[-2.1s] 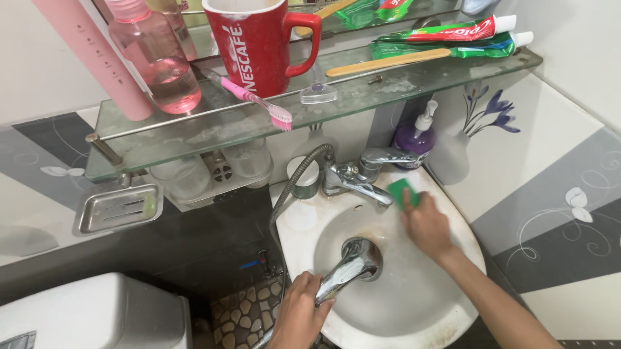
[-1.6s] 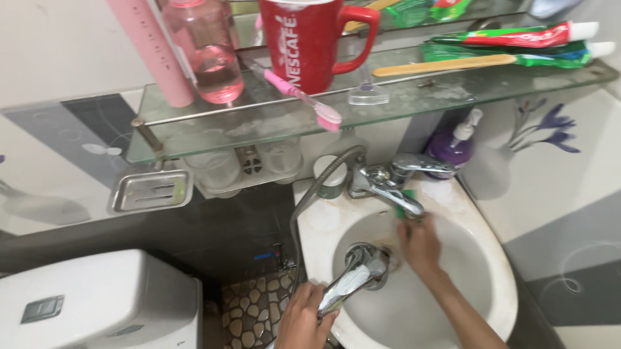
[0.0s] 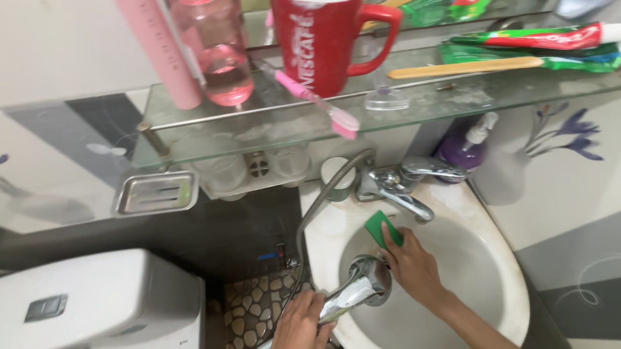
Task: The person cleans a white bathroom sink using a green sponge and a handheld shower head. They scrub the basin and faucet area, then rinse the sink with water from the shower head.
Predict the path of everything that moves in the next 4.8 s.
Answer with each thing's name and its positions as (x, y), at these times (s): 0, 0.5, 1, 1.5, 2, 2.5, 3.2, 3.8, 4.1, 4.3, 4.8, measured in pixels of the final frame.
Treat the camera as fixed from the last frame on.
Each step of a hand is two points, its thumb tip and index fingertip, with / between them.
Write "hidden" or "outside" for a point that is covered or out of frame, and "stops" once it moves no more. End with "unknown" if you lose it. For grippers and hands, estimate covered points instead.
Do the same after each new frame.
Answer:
green sponge: (381, 229) (434, 206) (417, 180) (419, 186) (440, 217) (440, 189) (434, 185) (432, 187) (476, 191) (485, 212) (516, 258)
chrome handheld shower head: (355, 290) (381, 278) (384, 273) (375, 269) (385, 261) (388, 271) (384, 268) (391, 271) (409, 274) (413, 268) (429, 272)
left hand: (328, 326)/(321, 296) (355, 313)/(349, 283) (359, 308)/(351, 278) (351, 303)/(342, 274) (359, 296)/(351, 268) (359, 307)/(355, 275) (357, 302)/(350, 274) (362, 307)/(357, 277) (380, 303)/(374, 276) (385, 299)/(382, 270) (401, 301)/(395, 273)
right hand: (384, 251)/(383, 224) (438, 226)/(440, 204) (430, 207)/(421, 179) (432, 214)/(419, 186) (449, 235)/(444, 209) (443, 209)/(440, 182) (431, 196)/(434, 178) (433, 205)/(438, 187) (470, 212)/(482, 198) (478, 228)/(489, 207) (503, 281)/(519, 258)

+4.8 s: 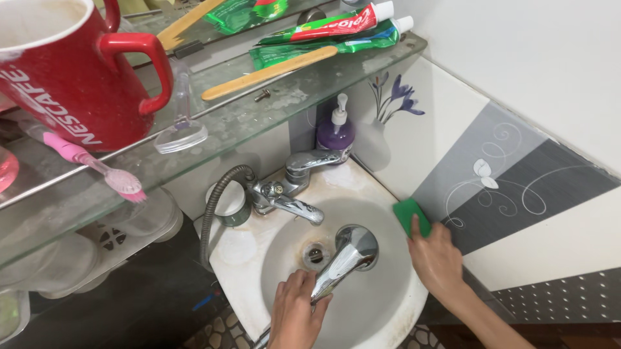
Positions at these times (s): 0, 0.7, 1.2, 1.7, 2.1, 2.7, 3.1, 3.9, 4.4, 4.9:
green sponge: (410, 216) (417, 224) (407, 213) (416, 210) (416, 210) (385, 181) (367, 172) (344, 183) (300, 219) (297, 219)
chrome handheld shower head: (343, 260) (345, 269) (341, 272) (340, 267) (340, 267) (334, 271) (332, 268) (302, 274) (278, 284) (259, 292)
left hand: (326, 299)/(315, 273) (327, 309)/(316, 281) (325, 312)/(312, 285) (321, 311)/(309, 283) (310, 291)/(308, 281) (316, 317)/(304, 289) (315, 312)/(301, 284) (290, 317)/(275, 293) (264, 335)/(248, 306) (247, 347)/(228, 320)
right hand: (407, 241)/(413, 216) (413, 245)/(415, 217) (409, 238)/(414, 212) (415, 237)/(418, 210) (414, 236)/(417, 210) (385, 202)/(390, 179) (362, 196)/(365, 173) (348, 206)/(347, 183) (319, 231)/(317, 206) (300, 239)/(298, 214)

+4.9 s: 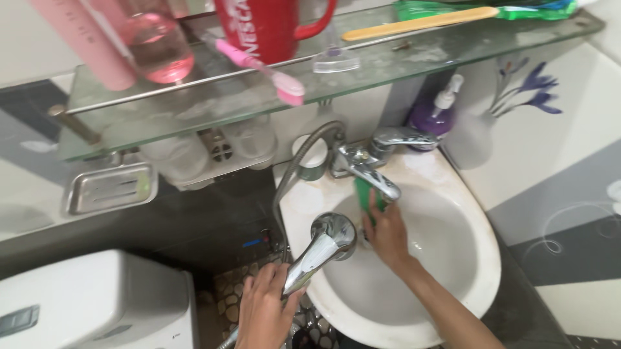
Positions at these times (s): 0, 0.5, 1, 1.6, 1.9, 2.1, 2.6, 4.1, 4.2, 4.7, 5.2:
green sponge: (368, 195) (293, 185) (301, 187) (368, 195) (390, 179) (358, 191) (384, 185) (382, 251) (359, 239) (361, 247) (397, 229)
chrome handheld shower head: (320, 249) (291, 267) (288, 266) (291, 262) (294, 259) (297, 249) (307, 246) (309, 248) (314, 239) stops
left hand: (299, 293)/(288, 264) (272, 313)/(257, 283) (255, 314)/(242, 284) (260, 304)/(247, 279) (265, 298)/(252, 273) (268, 291)/(254, 268) (274, 287)/(260, 263) (280, 284)/(267, 260) (283, 281)/(271, 258) stops
right hand: (366, 215)/(370, 191) (304, 208)/(297, 184) (306, 212)/(301, 188) (364, 220)/(369, 195) (374, 211)/(379, 199) (369, 213)/(374, 188) (387, 206)/(396, 193) (387, 266)/(374, 239) (374, 261)/(364, 235) (361, 262)/(363, 234) (401, 251)/(392, 227)

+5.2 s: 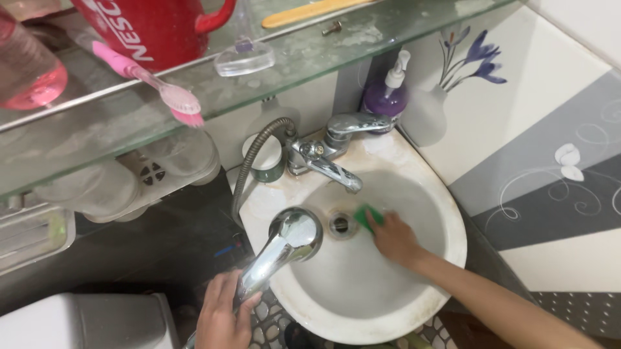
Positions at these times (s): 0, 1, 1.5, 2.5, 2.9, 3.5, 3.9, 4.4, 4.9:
green sponge: (368, 217) (355, 206) (368, 237) (394, 212) (360, 194) (428, 225) (432, 186) (478, 243) (469, 243)
chrome handheld shower head: (280, 248) (278, 250) (287, 253) (306, 268) (313, 270) (321, 265) (342, 253) (350, 250) (337, 247)
left hand: (253, 296)/(237, 271) (252, 297)/(236, 274) (258, 296)/(242, 270) (273, 313)/(261, 284) (283, 315)/(268, 284) (291, 315)/(276, 285) (312, 301)/(301, 269) (317, 292)/(305, 264) (301, 294)/(291, 265)
right hand: (374, 239)/(363, 216) (372, 219)/(350, 201) (375, 259)/(356, 237) (408, 230)/(390, 215) (392, 209)/(379, 198) (448, 241)/(428, 216) (427, 211)/(430, 183) (463, 267)/(473, 232) (458, 280)/(463, 243)

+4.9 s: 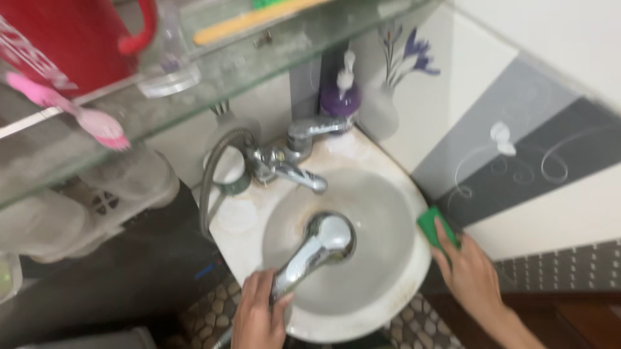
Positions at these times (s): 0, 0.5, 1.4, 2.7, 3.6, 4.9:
green sponge: (437, 228) (313, 297) (251, 264) (331, 168) (382, 150) (334, 151)
chrome handheld shower head: (315, 248) (259, 263) (186, 325) (276, 259) (310, 245) (309, 247)
left hand: (284, 298)/(272, 272) (237, 316)/(217, 295) outside (253, 309)/(231, 290) (285, 296)/(264, 274) (283, 301)/(264, 278)
right hand: (431, 264)/(432, 229) (329, 318)/(305, 287) (285, 279)/(251, 271) (322, 196)/(328, 179) (376, 168)/(379, 143) (334, 165)/(329, 145)

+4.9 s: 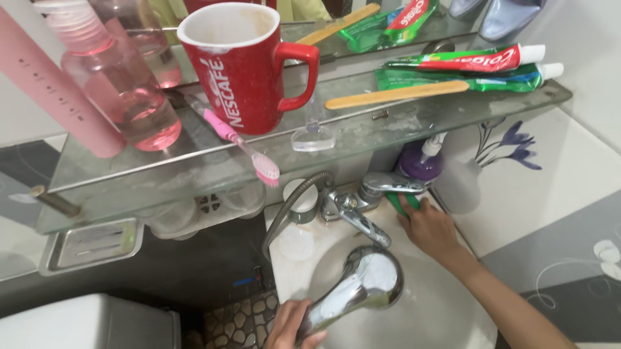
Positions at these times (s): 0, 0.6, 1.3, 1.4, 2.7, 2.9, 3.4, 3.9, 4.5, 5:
green sponge: (402, 202) (412, 208) (414, 210) (416, 210) (460, 238) (461, 235) (444, 223) stops
chrome handheld shower head: (356, 288) (373, 281) (379, 286) (380, 286) (397, 299) (391, 301) (377, 300) (383, 303) (380, 300) (388, 280)
left hand: (320, 333)/(307, 304) (339, 323)/(328, 296) (345, 326)/(336, 297) (345, 325)/(336, 297) (356, 332)/(351, 301) (353, 336)/(347, 305) (347, 334)/(334, 304) (351, 336)/(339, 305) (337, 313)/(335, 305) (346, 294)/(339, 291)
right hand: (399, 215)/(398, 195) (411, 225)/(413, 199) (412, 227)/(415, 201) (414, 227)/(416, 202) (455, 262)/(461, 231) (456, 255)/(461, 226) (438, 245)/(444, 217) (435, 249)/(439, 221) (436, 249)/(441, 219) (438, 244)/(443, 215)

